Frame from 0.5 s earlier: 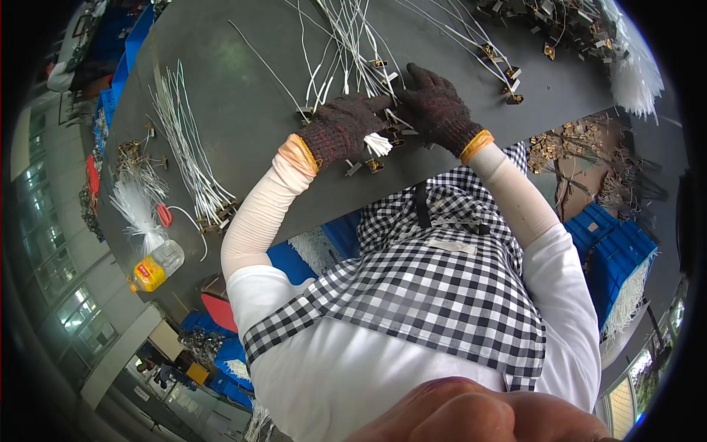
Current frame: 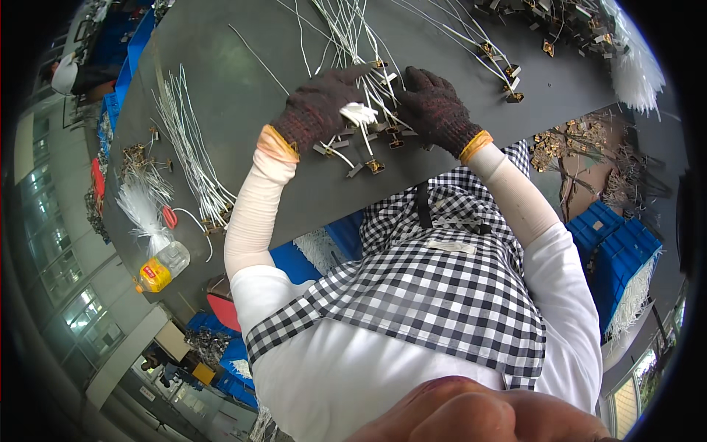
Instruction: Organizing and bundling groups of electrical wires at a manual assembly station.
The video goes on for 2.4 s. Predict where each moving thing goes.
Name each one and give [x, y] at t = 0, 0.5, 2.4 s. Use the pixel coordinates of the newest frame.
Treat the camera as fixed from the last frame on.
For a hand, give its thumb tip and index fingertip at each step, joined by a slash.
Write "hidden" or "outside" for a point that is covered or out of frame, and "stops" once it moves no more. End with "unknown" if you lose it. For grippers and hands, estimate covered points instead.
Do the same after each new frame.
bunch of short white sleeves: [358, 114] [314, 80] [303, 108]
bunch of white wires with brass terminals: [356, 62] [356, 62] [190, 79]
left hand: [353, 109]/[367, 100] [318, 90]/[311, 78] [273, 85]/[270, 72]
right hand: [402, 110]/[397, 88] [425, 87]/[422, 69] [513, 46]/[505, 30]

